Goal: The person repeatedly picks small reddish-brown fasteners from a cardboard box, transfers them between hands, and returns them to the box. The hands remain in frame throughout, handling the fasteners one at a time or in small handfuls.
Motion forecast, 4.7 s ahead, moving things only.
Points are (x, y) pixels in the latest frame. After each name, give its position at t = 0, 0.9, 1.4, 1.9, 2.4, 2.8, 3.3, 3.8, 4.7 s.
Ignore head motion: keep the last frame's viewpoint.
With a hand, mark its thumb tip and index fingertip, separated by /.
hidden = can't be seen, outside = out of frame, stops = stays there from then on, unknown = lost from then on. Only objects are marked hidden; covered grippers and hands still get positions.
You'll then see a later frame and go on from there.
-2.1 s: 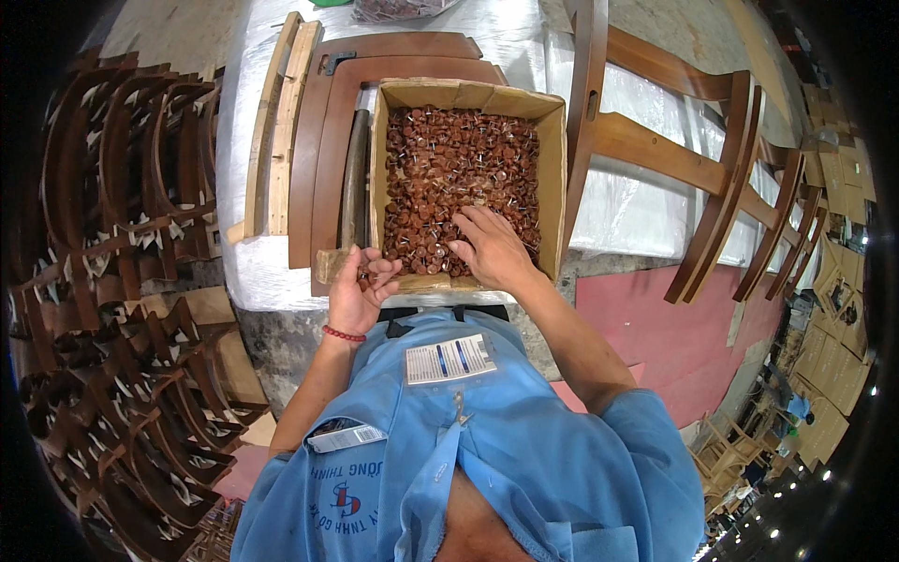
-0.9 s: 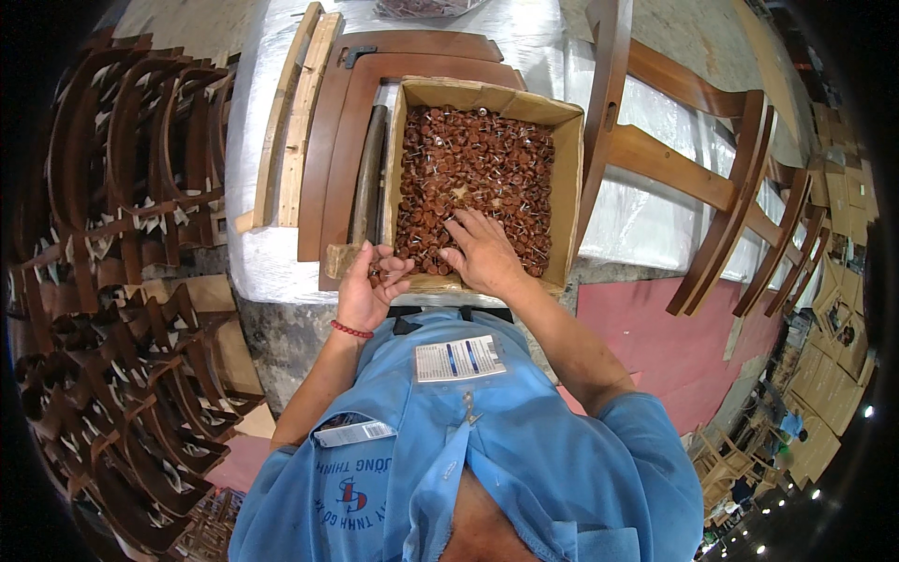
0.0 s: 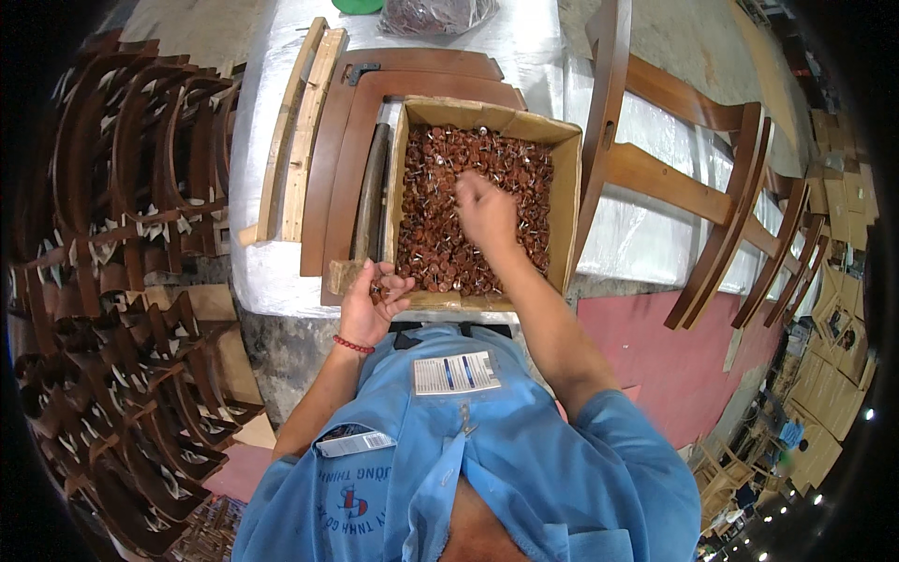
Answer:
handful of reddish-brown fasteners: (379, 289) (406, 255) (453, 241) (444, 240) (384, 241) (383, 290) (385, 287) (381, 291) (381, 297)
small reddish-brown fastener: (459, 177) (490, 199) (476, 231) (500, 227) hidden hidden hidden hidden hidden
left hand: (364, 262)/(388, 268) (397, 226)/(423, 234) (449, 214)/(469, 221) (438, 213)/(461, 217) (373, 215)/(390, 215) (371, 263)/(384, 264) (373, 267)/(388, 268) (370, 270)/(385, 266) (370, 275)/(390, 268)
right hand: (459, 188)/(463, 183) (492, 197)/(485, 198) (482, 239)/(484, 229) (507, 242)/(506, 231) (493, 252)/(490, 236) (430, 250)/(422, 231) (475, 228)/(477, 205) (493, 239)/(489, 221) (505, 221)/(503, 195)

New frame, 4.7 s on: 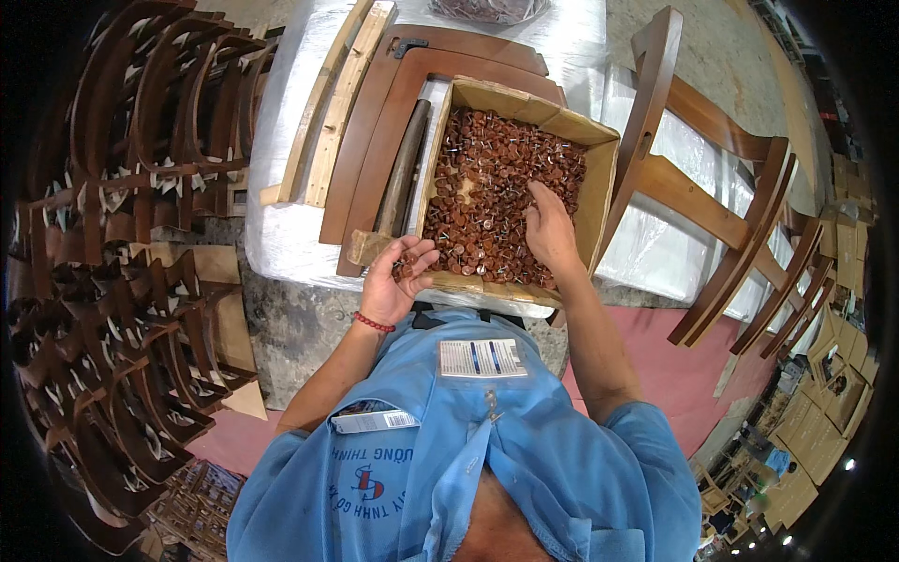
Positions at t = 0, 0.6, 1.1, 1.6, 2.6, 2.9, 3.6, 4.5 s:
right hand: (533, 209)/(534, 183) (461, 246)/(453, 226) (489, 225)/(488, 203) (539, 242)/(544, 220) (525, 235)/(541, 210) (522, 232)/(538, 216) (518, 231)/(538, 208) (481, 216)/(481, 194)

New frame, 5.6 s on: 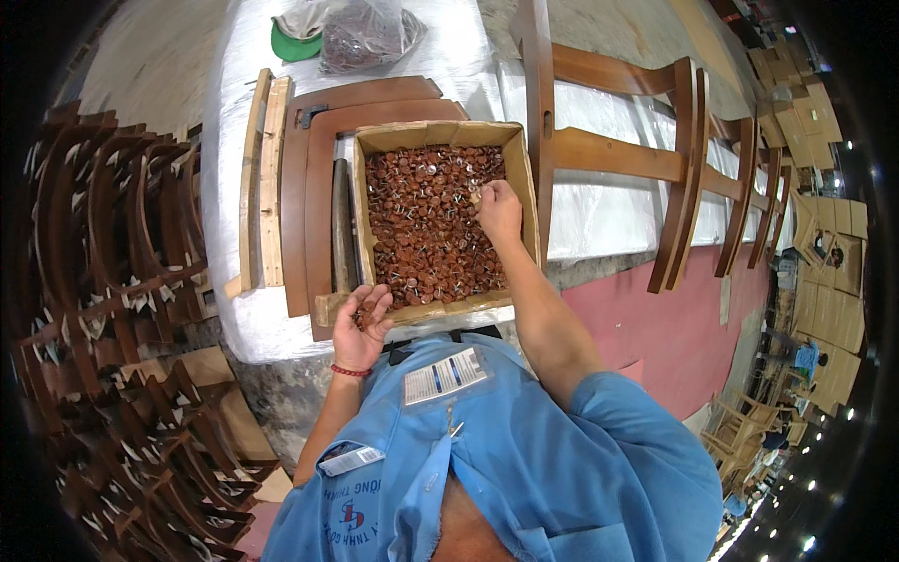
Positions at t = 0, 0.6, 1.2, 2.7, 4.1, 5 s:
handful of reddish-brown fasteners: (364, 313) (373, 306) (413, 290) (383, 282) (368, 292) (369, 291)
small reddish-brown fastener: (479, 194) (508, 225) (467, 263) hidden hidden hidden
left hand: (348, 299)/(366, 287) (364, 286)/(380, 280) (408, 267)/(423, 268) (377, 260)/(393, 252) (354, 267)/(370, 267) (356, 267)/(373, 267)
right hand: (487, 188)/(489, 192) (515, 230)/(507, 231) (472, 266)/(463, 265) (472, 274)/(470, 262) (487, 214)/(496, 199) (479, 202)/(471, 194)

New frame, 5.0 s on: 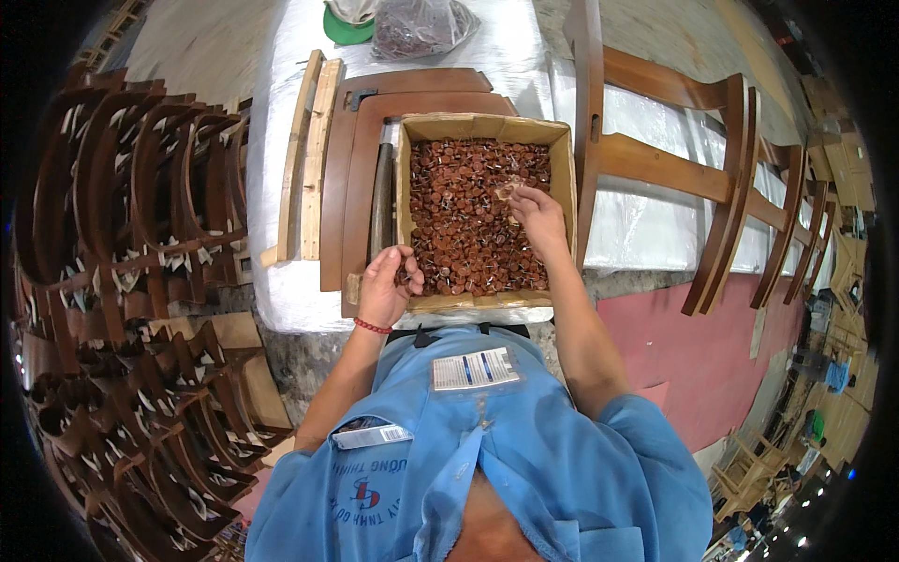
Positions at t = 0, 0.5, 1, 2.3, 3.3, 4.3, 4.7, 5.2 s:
right hand: (521, 200)/(514, 191) (526, 239)/(520, 231) (511, 287)/(512, 265) (492, 225)/(507, 201) (497, 280)/(511, 255) (491, 230)/(508, 207) (485, 244)/(498, 220) (489, 363)/(452, 347)

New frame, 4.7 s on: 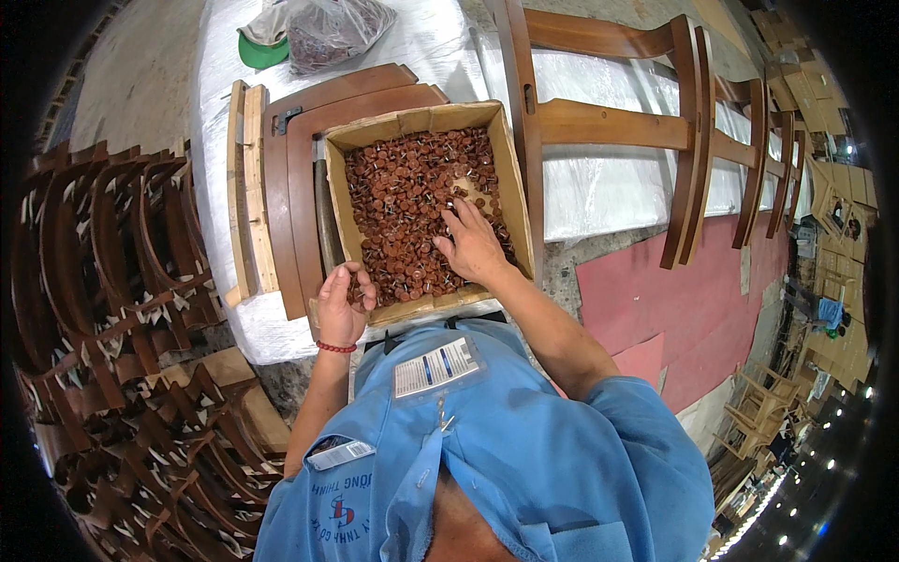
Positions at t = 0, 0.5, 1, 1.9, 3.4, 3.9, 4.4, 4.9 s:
right hand: (439, 239)/(448, 212) (424, 391)/(395, 374) outside/(398, 536) (460, 259)/(466, 227) (440, 284)/(446, 249) (411, 243)/(418, 210) (400, 291)/(392, 265) (435, 211)/(438, 188)

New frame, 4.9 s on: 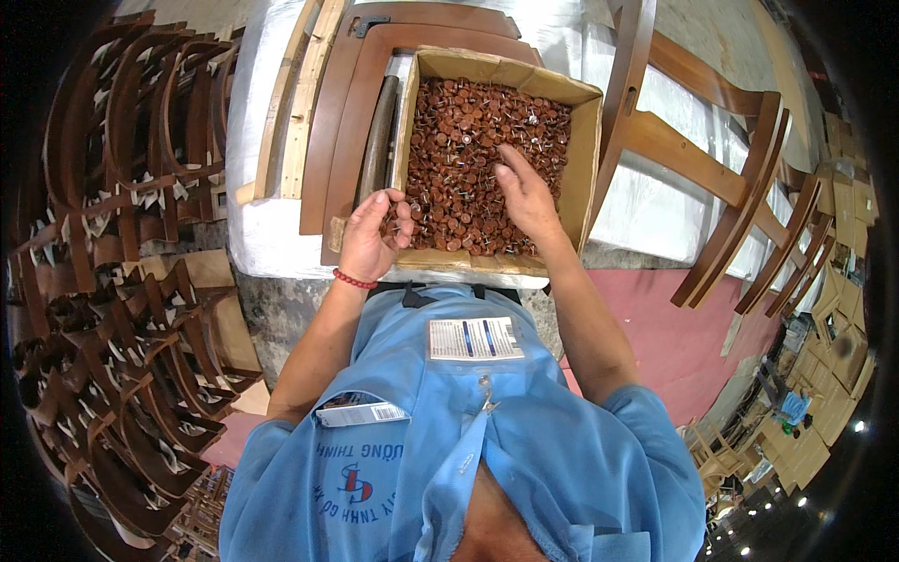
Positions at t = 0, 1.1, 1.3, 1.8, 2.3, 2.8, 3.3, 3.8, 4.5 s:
handful of reddish-brown fasteners: (391, 222) (382, 224) (381, 216) (393, 258) (393, 254) stops
left hand: (380, 194)/(397, 198) (364, 198)/(383, 199) (364, 192)/(382, 192) (383, 231)/(399, 231) stops
right hand: (498, 169)/(504, 148) (459, 150)/(456, 124) (512, 138)/(512, 116) (443, 216)/(433, 198) (483, 193)/(481, 165) (443, 192)/(436, 179) (484, 187)/(486, 152) (502, 202)/(504, 175) (491, 170)/(501, 130)

